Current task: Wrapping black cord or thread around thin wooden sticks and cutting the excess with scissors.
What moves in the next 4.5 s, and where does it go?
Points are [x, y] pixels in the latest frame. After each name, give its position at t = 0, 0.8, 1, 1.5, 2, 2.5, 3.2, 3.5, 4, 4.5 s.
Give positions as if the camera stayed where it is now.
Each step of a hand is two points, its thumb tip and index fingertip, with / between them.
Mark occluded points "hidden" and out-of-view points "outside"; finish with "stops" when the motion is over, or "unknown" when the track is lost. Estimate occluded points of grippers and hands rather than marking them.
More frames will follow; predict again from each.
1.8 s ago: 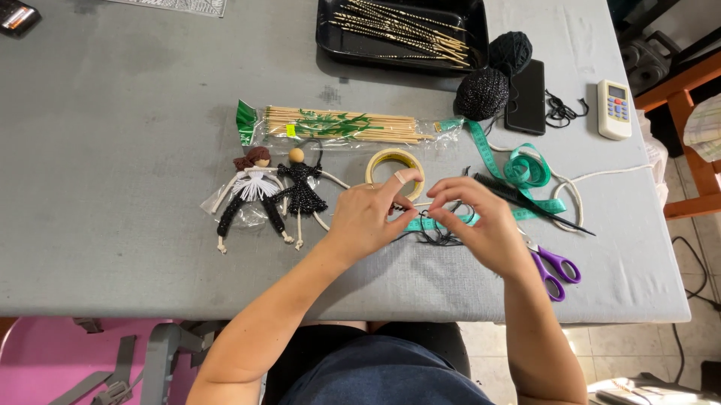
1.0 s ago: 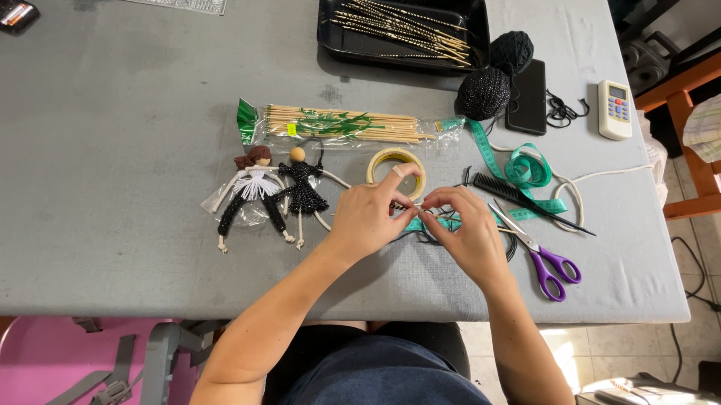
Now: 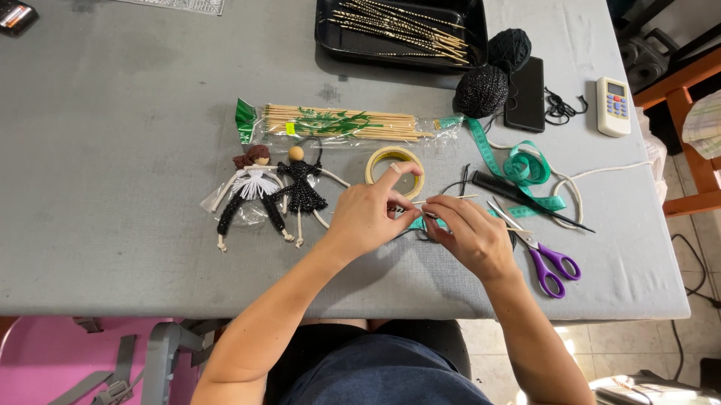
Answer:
wooden stick wrapped with black cord: [471, 220] [465, 215] [473, 213] [462, 209] [472, 207] [466, 208] [433, 214] [431, 220] stops
small strip of masking tape: [397, 168] [403, 174] [400, 171] [400, 175] [399, 177] [409, 191] [415, 222] stops
left hand: [412, 218]/[418, 178] [410, 207]/[425, 178] [411, 209]/[422, 174] [411, 202]/[423, 175] [415, 201]/[422, 177] [418, 199]/[418, 193] [423, 206]/[428, 210] [424, 213]/[426, 217] [419, 212]/[422, 218] [419, 210]/[419, 218]
right hand: [429, 209]/[424, 206] [431, 208]/[431, 202] [429, 212]/[426, 217] [423, 206]/[433, 198] [427, 200]/[426, 198] [434, 204]/[431, 201] [442, 205]/[417, 211] [434, 220]/[439, 243] [433, 225]/[434, 223] [437, 213]/[439, 217]

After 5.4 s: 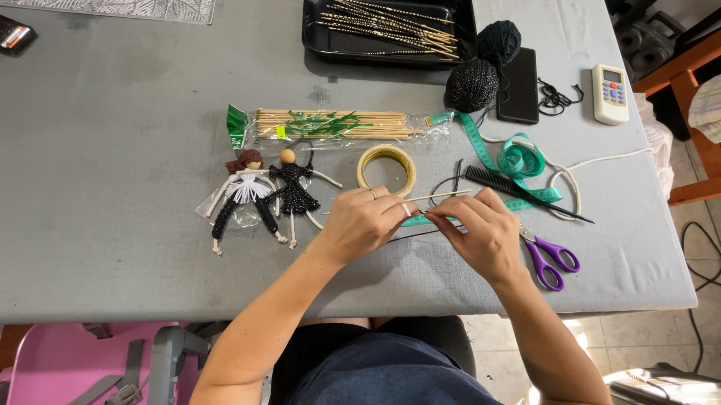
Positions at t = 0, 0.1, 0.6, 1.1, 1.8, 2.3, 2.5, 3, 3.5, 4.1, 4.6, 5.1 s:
right hand: [433, 209]/[432, 211] [434, 209]/[433, 211] [429, 209]/[430, 210] [428, 210]/[430, 211] [435, 208]/[436, 208] [442, 208]/[441, 209] [440, 207]/[441, 209] [442, 206]/[443, 209] [447, 205]/[446, 206] [447, 207]/[446, 209] stops

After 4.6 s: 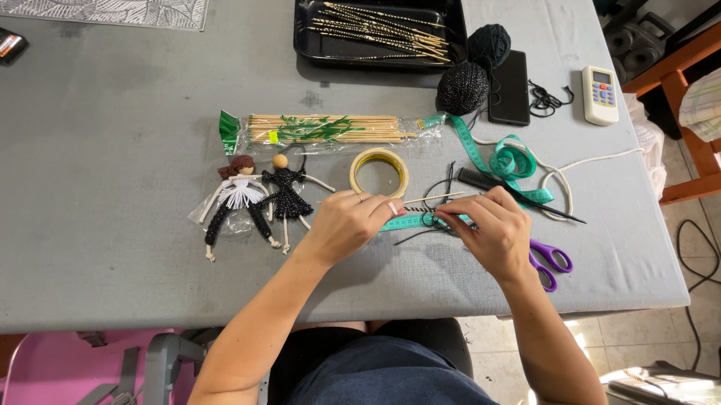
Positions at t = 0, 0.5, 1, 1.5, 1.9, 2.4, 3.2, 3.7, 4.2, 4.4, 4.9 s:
wooden stick wrapped with black cord: [410, 209] [410, 212] [407, 210] [408, 209] [406, 210] [406, 212] [401, 210] [398, 204] [394, 201] stops
small strip of masking tape: [393, 208] [394, 211] [390, 209] [388, 206] [388, 210] [387, 212] [378, 208] [373, 205] [370, 201] [368, 196] [370, 203]
left hand: [398, 204]/[391, 208] [401, 206]/[393, 207] [397, 206]/[388, 208] [394, 208]/[386, 207] [396, 210]/[388, 208] [391, 210]/[389, 208] [395, 217]/[383, 207] [381, 202]/[382, 199] [380, 202]/[373, 199] [384, 206]/[375, 191] [377, 202]/[373, 199]
right hand: [442, 207]/[442, 208] [443, 209]/[443, 212] [447, 206]/[447, 210] [450, 208]/[451, 213] [455, 210]/[454, 214] [458, 209]/[457, 216] [457, 210]/[457, 216] [454, 201]/[453, 208] [446, 198]/[446, 202] [446, 196]/[447, 197] [446, 199]/[447, 204]

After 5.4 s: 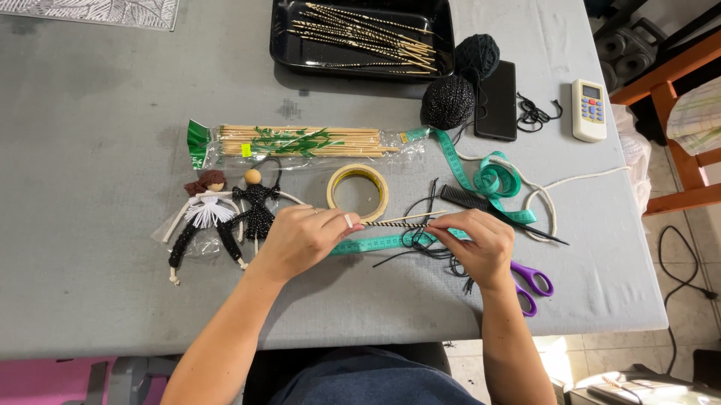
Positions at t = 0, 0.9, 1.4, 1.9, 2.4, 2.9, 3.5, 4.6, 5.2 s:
wooden stick wrapped with black cord: [372, 224] [373, 220] [345, 220] [339, 219] [338, 220] [332, 224] [332, 225] [337, 227] [338, 227]
small strip of masking tape: [348, 220] [365, 212] [407, 228] hidden hidden hidden [453, 232] [435, 225] hidden
left hand: [359, 223]/[352, 220] [381, 238]/[378, 207] [402, 226]/[418, 224] [398, 222]/[409, 227] [401, 219]/[411, 226] [402, 212]/[415, 217] [398, 221]/[418, 219] [401, 226]/[419, 217] [406, 229]/[423, 223]
right hand: [430, 221]/[432, 227] [432, 219]/[430, 224] [430, 225]/[429, 226] [413, 231]/[412, 222] [411, 235]/[417, 233] [424, 230]/[452, 214] [453, 229]/[459, 227] [428, 219]/[433, 213] [435, 220]/[436, 219]

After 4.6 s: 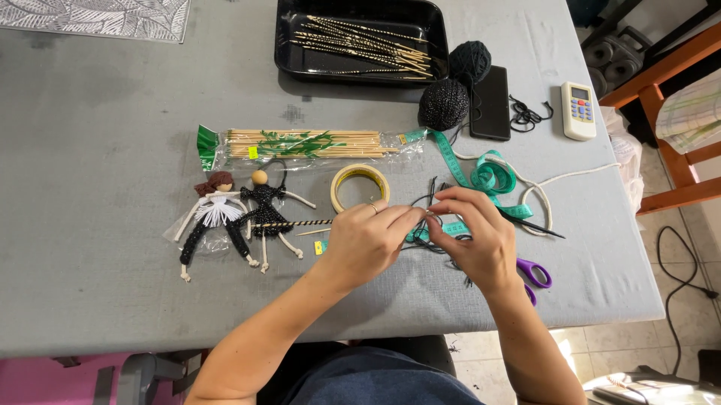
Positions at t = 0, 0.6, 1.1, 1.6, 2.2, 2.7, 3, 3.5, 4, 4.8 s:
wooden stick wrapped with black cord: [340, 222] [342, 221] [342, 224] [342, 225] [341, 223] [339, 219] [341, 218] [338, 218] [369, 35] hidden
left hand: [402, 219]/[418, 210] [407, 222]/[423, 215] [406, 224]/[423, 216] [413, 222]/[424, 218] [412, 223]/[425, 220] [418, 227]/[438, 223] [407, 218]/[434, 199] [404, 214]/[436, 207] [347, 175]/[353, 172] [353, 208]/[346, 210]
right hand: [427, 212]/[432, 205] [434, 212]/[435, 210] [435, 218]/[432, 217] [438, 217]/[435, 217] [431, 219]/[435, 215] [431, 223]/[434, 212] [432, 227]/[436, 215] [430, 219]/[430, 221] [431, 57]/[432, 43] [441, 224]/[440, 220]

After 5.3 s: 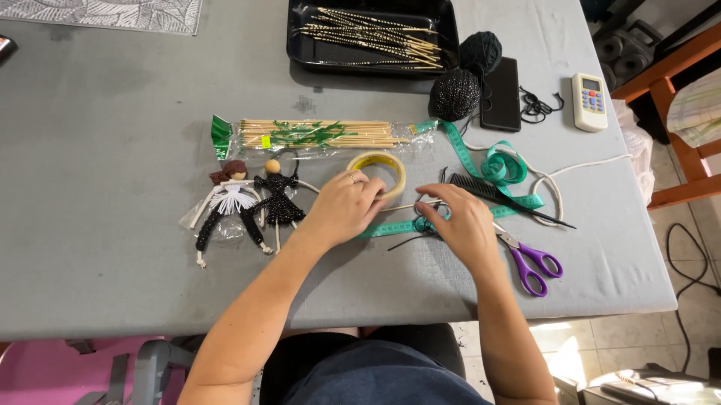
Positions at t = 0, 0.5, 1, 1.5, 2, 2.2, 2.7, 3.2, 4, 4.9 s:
masking tape roll: [376, 178] [390, 181] [373, 187] [383, 194] [395, 196] [396, 195] [395, 198] [397, 204] [379, 178] [379, 179]
purple-handled scissors: [519, 251] [519, 251] [519, 251] [519, 251] [526, 250] [543, 240] [465, 245] [462, 245] [519, 207] [487, 188]
left hand: [385, 204]/[377, 194] [405, 210]/[398, 201] [397, 199]/[408, 182] [405, 215]/[428, 202] [405, 209]/[430, 182] [414, 223]/[437, 182] [409, 216]/[438, 179] [408, 223]/[440, 185] [421, 222]/[429, 170] [426, 202]/[420, 197]
right hand: [418, 205]/[417, 192] [415, 194]/[422, 186] [431, 190]/[435, 192] [461, 199]/[475, 181] [542, 285]/[537, 249] [545, 280]/[558, 242] [445, 276]/[474, 259] [445, 271]/[469, 259] [459, 223]/[477, 218] [434, 198]/[449, 201]

